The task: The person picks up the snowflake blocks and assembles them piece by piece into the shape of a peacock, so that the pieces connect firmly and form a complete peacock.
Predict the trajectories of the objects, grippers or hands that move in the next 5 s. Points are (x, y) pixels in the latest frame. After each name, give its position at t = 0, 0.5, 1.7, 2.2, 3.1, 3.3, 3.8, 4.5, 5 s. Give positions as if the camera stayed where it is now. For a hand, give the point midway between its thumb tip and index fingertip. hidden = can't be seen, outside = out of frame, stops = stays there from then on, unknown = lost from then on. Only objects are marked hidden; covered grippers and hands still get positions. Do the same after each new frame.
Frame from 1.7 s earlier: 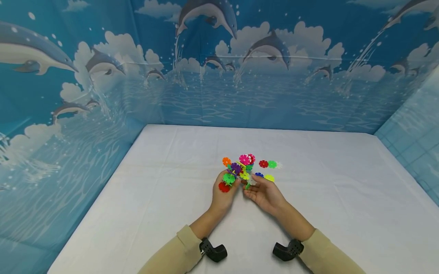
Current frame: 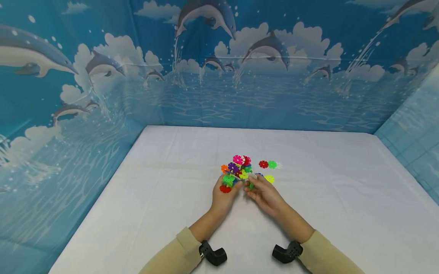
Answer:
multicolored snowflake block assembly: (237, 173) (238, 181) stops
yellow snowflake block: (270, 179) (270, 179) (270, 179) (270, 179) (269, 179) (270, 178) (267, 182) (259, 192) (259, 190)
left hand: (244, 178) (234, 183) (260, 179) (259, 183) stops
right hand: (256, 177) (258, 180) (261, 185) (259, 187) (278, 177) (277, 179) (276, 181) (269, 193) (267, 193)

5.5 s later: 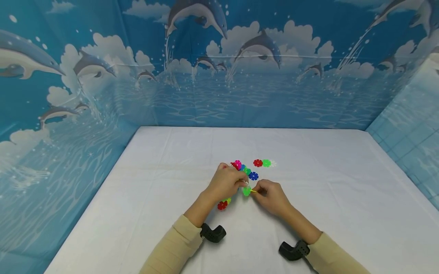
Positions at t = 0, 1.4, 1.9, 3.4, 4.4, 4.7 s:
right hand: (260, 194) (260, 193) (260, 191) (255, 192) (260, 180) (260, 176)

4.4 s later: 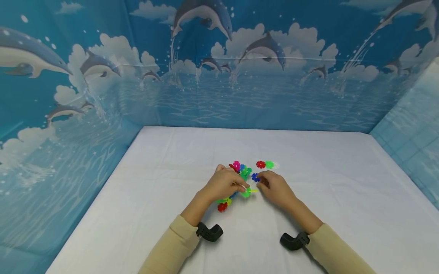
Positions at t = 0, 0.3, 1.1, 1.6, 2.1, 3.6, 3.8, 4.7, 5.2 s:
blue snowflake block: (256, 177) (256, 176) (261, 185) (250, 194) (248, 193) (251, 193) (255, 189) hidden hidden
left hand: (254, 190) (254, 190) (253, 186) (252, 184) (253, 183) (226, 169) (228, 174) (242, 193) (244, 187)
right hand: (263, 181) (263, 177) (268, 188) (256, 200) (254, 198) (255, 190) (256, 186) (252, 174) (278, 162)

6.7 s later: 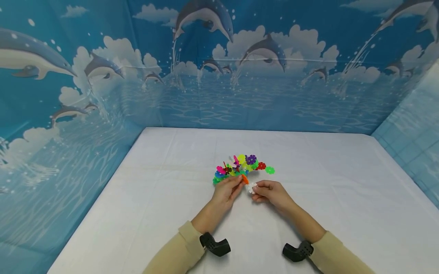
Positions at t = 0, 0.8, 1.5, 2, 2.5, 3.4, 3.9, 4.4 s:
multicolored snowflake block assembly: (237, 169) (237, 170) (238, 170) (238, 170) (242, 171) (249, 165) (249, 167) (243, 165)
left hand: (248, 177) (250, 178) (251, 178) (253, 179) (256, 184) (261, 176) (262, 177) (256, 176)
right hand: (261, 188) (255, 191) (255, 188) (256, 187) (255, 186) (259, 186) (261, 188) (270, 177)

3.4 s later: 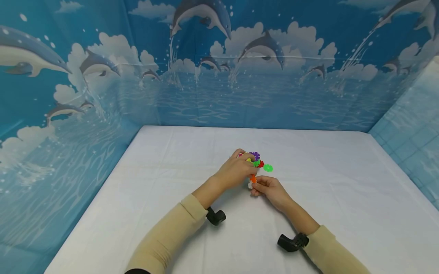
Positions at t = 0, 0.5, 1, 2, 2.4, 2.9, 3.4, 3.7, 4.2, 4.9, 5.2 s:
multicolored snowflake block assembly: (248, 164) (248, 165) (241, 163) (240, 164) (235, 167) (232, 171) stops
white snowflake block: (250, 185) (250, 186) (245, 182) (242, 184) (241, 187) stops
green snowflake block: (268, 168) (268, 168) (268, 168) (250, 184) (250, 184) (252, 186) (250, 186) (246, 187) stops
left hand: (259, 174) (260, 176) (255, 174) (250, 176) (251, 180) (246, 191) stops
right hand: (258, 184) (259, 186) (268, 175) (256, 181) (255, 182) (260, 186) (259, 190) (255, 190) (255, 191) (254, 191) (266, 181)

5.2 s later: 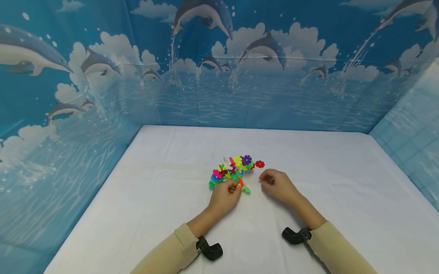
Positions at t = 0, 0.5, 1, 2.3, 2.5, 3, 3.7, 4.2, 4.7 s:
red snowflake block: (260, 164) (260, 164) (261, 163) (243, 194) (242, 192) (243, 190) (242, 191) (237, 195) hidden
right hand: (267, 182) (270, 164) (270, 165) (252, 201) (250, 201) (250, 197) (249, 197) (254, 201) unknown

